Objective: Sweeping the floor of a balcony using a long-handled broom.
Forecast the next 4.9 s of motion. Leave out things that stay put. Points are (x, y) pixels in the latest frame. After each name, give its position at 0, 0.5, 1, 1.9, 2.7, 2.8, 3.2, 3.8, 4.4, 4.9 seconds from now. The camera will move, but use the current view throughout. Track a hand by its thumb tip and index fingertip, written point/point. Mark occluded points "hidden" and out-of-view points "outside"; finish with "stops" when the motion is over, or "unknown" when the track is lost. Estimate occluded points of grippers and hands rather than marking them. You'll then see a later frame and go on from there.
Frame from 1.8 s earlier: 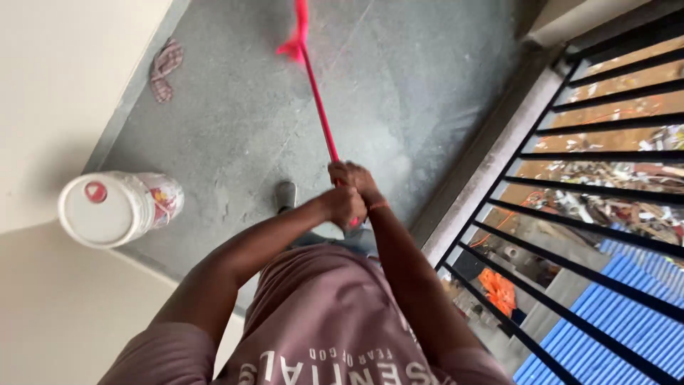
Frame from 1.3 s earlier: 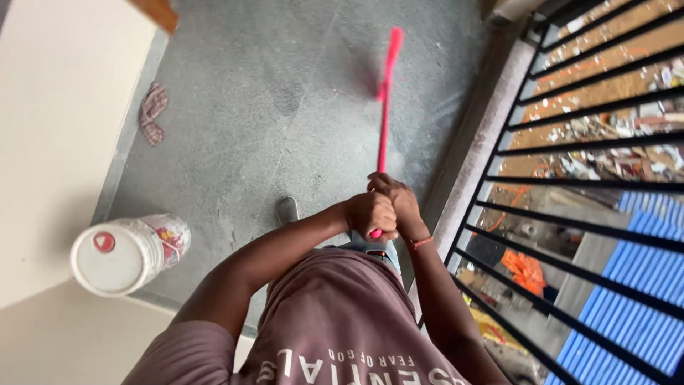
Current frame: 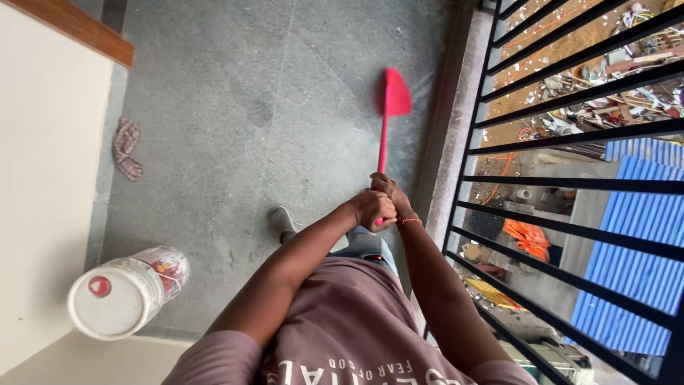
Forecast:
pink long-handled broom: (385, 134) (279, 102) (378, 73) (257, 22) outside outside outside outside outside outside
left hand: (389, 224)/(380, 221) (335, 177)/(328, 180) (373, 188)/(366, 183) (292, 127)/(280, 124) (373, 104)/(367, 100) (375, 83)/(368, 80) (394, 61)/(387, 55) (365, 48)/(363, 44) (403, 12)/(398, 6) (356, 1)/outside
right hand: (366, 191)/(370, 184) (303, 164)/(302, 165) (353, 155)/(356, 152) (265, 109)/(273, 107) (352, 84)/(353, 81) (342, 67)/(344, 64) (377, 47)/(378, 47) (342, 29)/(343, 26) outside outside

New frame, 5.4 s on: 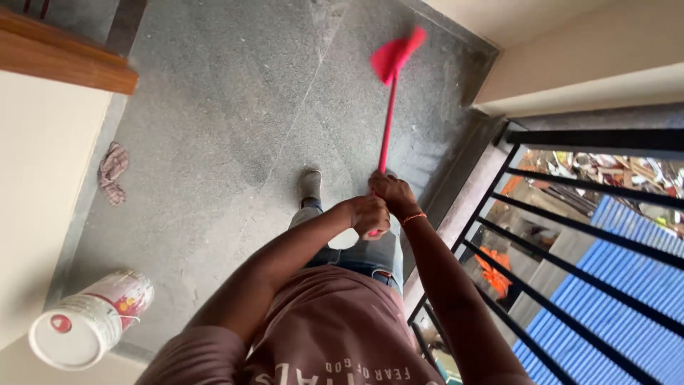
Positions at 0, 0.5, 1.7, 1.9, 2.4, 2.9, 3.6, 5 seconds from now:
pink long-handled broom: (390, 112) (328, 101) (265, 119) (250, 76) (213, 105) outside (185, 73) (268, 25)
left hand: (379, 234)/(374, 231) (402, 216)/(397, 215) (326, 179)/(323, 182) (292, 143)/(287, 147) (271, 153)/(267, 161) (327, 32)/(320, 41) (304, 23)/(302, 34) (380, 65)/(377, 75)
right hand: (372, 189)/(371, 182) (363, 185)/(361, 180) (302, 160)/(299, 149) (293, 138)/(280, 119) (267, 149)/(266, 144) (286, 41)/(292, 38) (267, 69)/(263, 63) (338, 79)/(335, 75)

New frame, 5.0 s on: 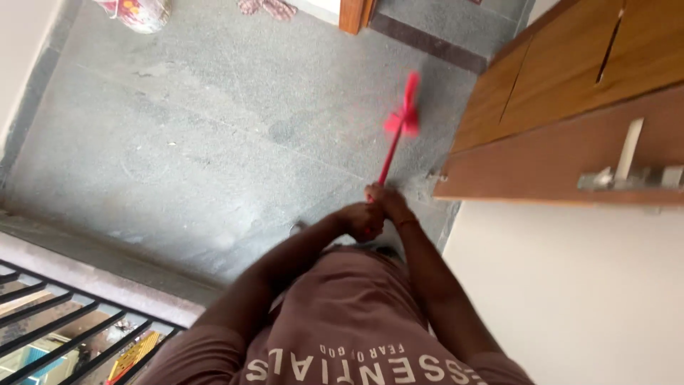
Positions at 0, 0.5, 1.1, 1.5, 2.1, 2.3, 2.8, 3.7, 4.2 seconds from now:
pink long-handled broom: (394, 142) (374, 98) (489, 83) (403, 66) (350, 71) (326, 91) (334, 90) (309, 143) (348, 15)
left hand: (376, 231)/(369, 230) (431, 194)/(427, 191) (501, 151)/(497, 149) (431, 145)/(422, 144) (398, 121)/(391, 123) (399, 110)/(389, 119) (455, 47)/(445, 58) (446, 77)/(435, 80) (413, 28)/(403, 44)
right hand: (364, 199)/(367, 197) (391, 169)/(394, 165) (473, 136)/(471, 127) (401, 126)/(400, 123) (355, 117)/(350, 112) (345, 122)/(341, 120) (399, 85)/(399, 81) (394, 118)/(395, 109) (374, 49)/(362, 44)

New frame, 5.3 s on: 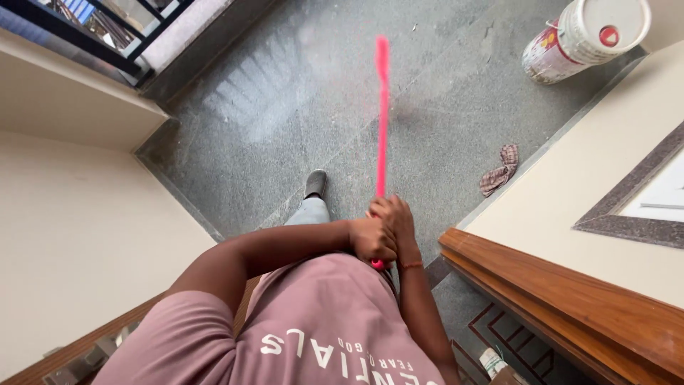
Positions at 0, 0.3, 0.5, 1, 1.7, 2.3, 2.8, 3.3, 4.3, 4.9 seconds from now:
pink long-handled broom: (383, 130) (433, 186) (405, 155) (352, 63) (497, 123) (536, 28) (482, 33) outside outside (591, 32)
left hand: (385, 265)/(378, 255) (387, 259)/(388, 254) (365, 235)/(365, 231) (368, 185)/(360, 174) (478, 173)/(469, 164) (511, 101)/(509, 97) (476, 78)/(474, 77) (437, 18)/(424, 11) (422, 27)/(418, 23) (559, 47)/(545, 48)
right hand: (368, 212)/(373, 211) (392, 221)/(398, 220) (369, 198)/(373, 198) (351, 144)/(357, 141) (452, 157)/(462, 156) (481, 79)/(490, 84) (445, 84)/(454, 86) (393, 47)/(399, 46) (392, 33)/(393, 36) (525, 70)/(533, 71)

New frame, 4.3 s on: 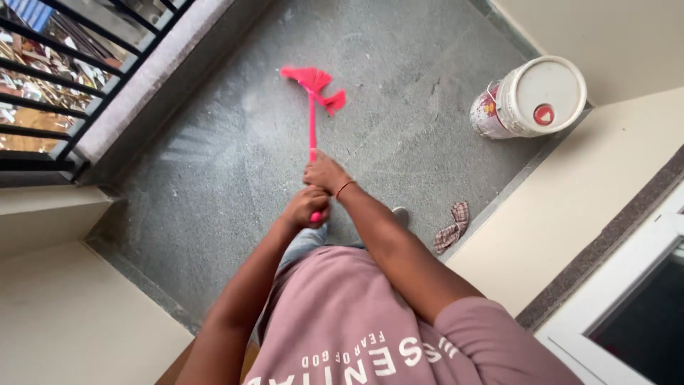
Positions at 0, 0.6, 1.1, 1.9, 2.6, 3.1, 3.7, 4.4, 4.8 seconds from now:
pink long-handled broom: (312, 123) (494, 205) (465, 184) (513, 156) (406, 52) (513, 58) outside outside outside
left hand: (328, 212)/(323, 211) (456, 244)/(445, 240) (453, 230)/(445, 229) (496, 233)/(488, 226) (441, 150)/(439, 146) (473, 136)/(463, 128) (513, 88)/(498, 85) (502, 88)/(501, 86) (615, 28)/(602, 24)
right hand: (311, 183)/(314, 184) (444, 216)/(451, 218) (423, 205)/(428, 206) (469, 188)/(476, 191) (395, 119)/(403, 116) (457, 104)/(464, 108) (469, 60)/(472, 56) (473, 56)/(470, 58) (562, 3)/(563, 6)

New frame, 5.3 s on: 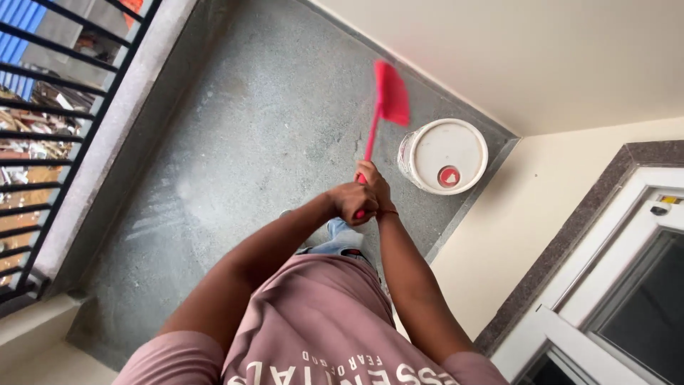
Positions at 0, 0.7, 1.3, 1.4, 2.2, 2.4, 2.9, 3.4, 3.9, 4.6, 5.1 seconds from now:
pink long-handled broom: (374, 128) (381, 114) (268, 57) (238, 51) (269, 57) (273, 39) (260, 0) (204, 56) outside (225, 42) (221, 58)
left hand: (369, 219)/(365, 215) (360, 219)/(355, 213) (304, 166)/(301, 162) (297, 152)/(286, 150) (383, 61)/(376, 68) (384, 43)/(374, 57) (381, 23)/(375, 29) outside outside outside outside
right hand: (359, 177)/(360, 179) (358, 173)/(359, 173) (290, 131)/(289, 129) (272, 123)/(273, 122) (331, 60)/(327, 65) (325, 68)/(326, 66) (312, 22)/(309, 23) (238, 44)/(226, 42) outside (257, 28)/(255, 37) (268, 14)/(260, 6)

